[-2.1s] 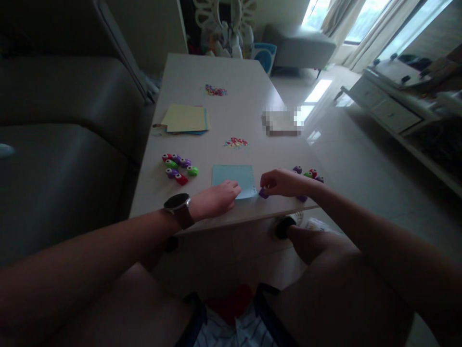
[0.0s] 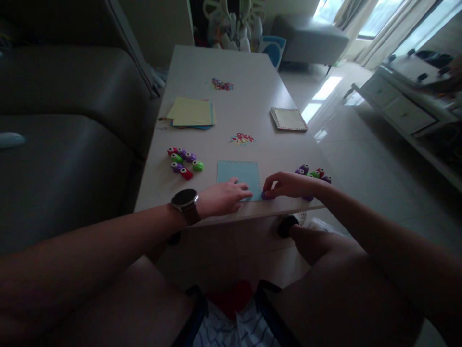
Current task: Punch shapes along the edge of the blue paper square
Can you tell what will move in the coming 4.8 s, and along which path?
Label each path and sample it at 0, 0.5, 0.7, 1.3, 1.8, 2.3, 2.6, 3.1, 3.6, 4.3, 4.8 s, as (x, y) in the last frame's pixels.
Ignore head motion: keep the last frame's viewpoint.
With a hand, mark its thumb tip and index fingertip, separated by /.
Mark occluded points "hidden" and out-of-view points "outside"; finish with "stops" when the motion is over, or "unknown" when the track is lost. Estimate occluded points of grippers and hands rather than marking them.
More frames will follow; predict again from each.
blue paper square: (239, 181) (239, 181) (239, 181) (239, 181) (239, 181) (239, 181) (239, 181) (239, 181) (239, 181) (240, 183) (239, 191)
purple craft punch: (267, 195) (263, 194) (261, 193) (262, 194) (263, 193) (273, 184) (274, 175) (257, 187) (207, 179) (199, 172) (199, 172)
left hand: (240, 205)/(251, 199) (240, 206)/(253, 198) (240, 205)/(254, 197) (240, 205)/(261, 193) (240, 204)/(262, 194) (238, 206)/(249, 199) (238, 200)/(247, 197) (261, 194)/(255, 184) (211, 181)/(210, 181) (221, 196)/(233, 185) (222, 200)/(235, 193)
right hand: (267, 196)/(265, 196) (262, 194)/(263, 194) (261, 194)/(261, 193) (261, 194)/(261, 193) (261, 194)/(260, 192) (272, 189)/(269, 184) (275, 180)/(270, 176) (254, 195)/(255, 188) (275, 174)/(273, 176) (277, 177)/(266, 174) (275, 175)/(266, 171)

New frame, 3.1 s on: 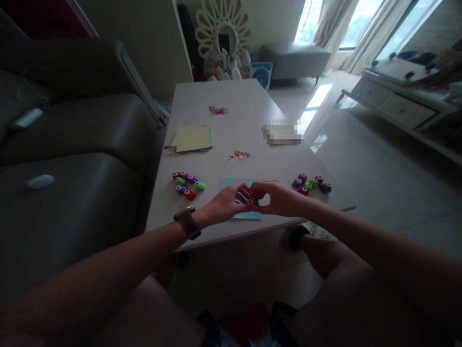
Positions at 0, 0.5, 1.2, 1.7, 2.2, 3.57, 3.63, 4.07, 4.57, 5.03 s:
purple craft punch: (253, 202) (208, 198) (200, 192) stops
red craft punch: (304, 191) (304, 191) (304, 191) (304, 191) (304, 191) (304, 191) (304, 191) (304, 191) (288, 196) (282, 199)
left hand: (259, 208)/(253, 198) (213, 199)/(211, 199) (223, 213)/(234, 201) (224, 217)/(236, 209) (225, 217)/(236, 210) (227, 220)/(237, 207) (228, 220)/(237, 205) (231, 221)/(236, 201) (236, 218)/(242, 210) (235, 213)/(237, 213)
right hand: (253, 209)/(253, 202) (272, 186)/(271, 188) (276, 188)/(265, 187) (273, 187)/(265, 184) (276, 182)/(264, 172) (295, 161)/(288, 159) (297, 165)/(292, 164) (306, 191)/(305, 190) (294, 197)/(292, 193) (290, 199)/(282, 197)

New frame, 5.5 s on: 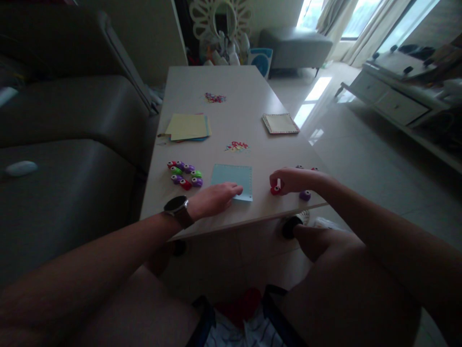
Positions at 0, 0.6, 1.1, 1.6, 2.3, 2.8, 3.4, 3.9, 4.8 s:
red craft punch: (275, 190) (262, 189) (258, 190) (257, 191) (256, 194) (253, 194) (253, 195) (253, 194) (273, 181)
left hand: (228, 199)/(238, 200) (233, 199)/(245, 203) (232, 199)/(246, 203) (232, 199)/(245, 203) (232, 200)/(244, 203) (232, 200)/(245, 203) (231, 199)/(254, 196) (231, 199)/(253, 198) (231, 208)/(242, 205)
right hand: (279, 194)/(274, 190) (262, 192)/(260, 190) (258, 192)/(256, 191) (257, 196)/(254, 193) (255, 196)/(254, 197) (252, 196)/(251, 196) (253, 195)/(251, 195) (256, 194)/(252, 195) (274, 184)/(269, 182)

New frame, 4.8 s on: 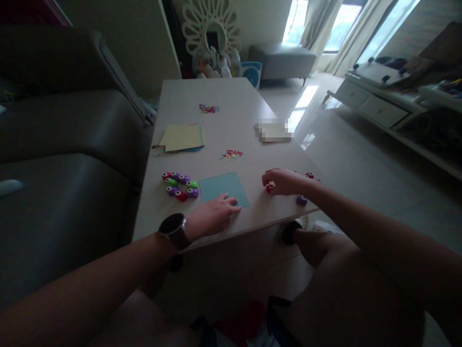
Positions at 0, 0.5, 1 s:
right hand: (271, 190)/(266, 189) (267, 185)/(250, 172) (273, 191)/(269, 189)

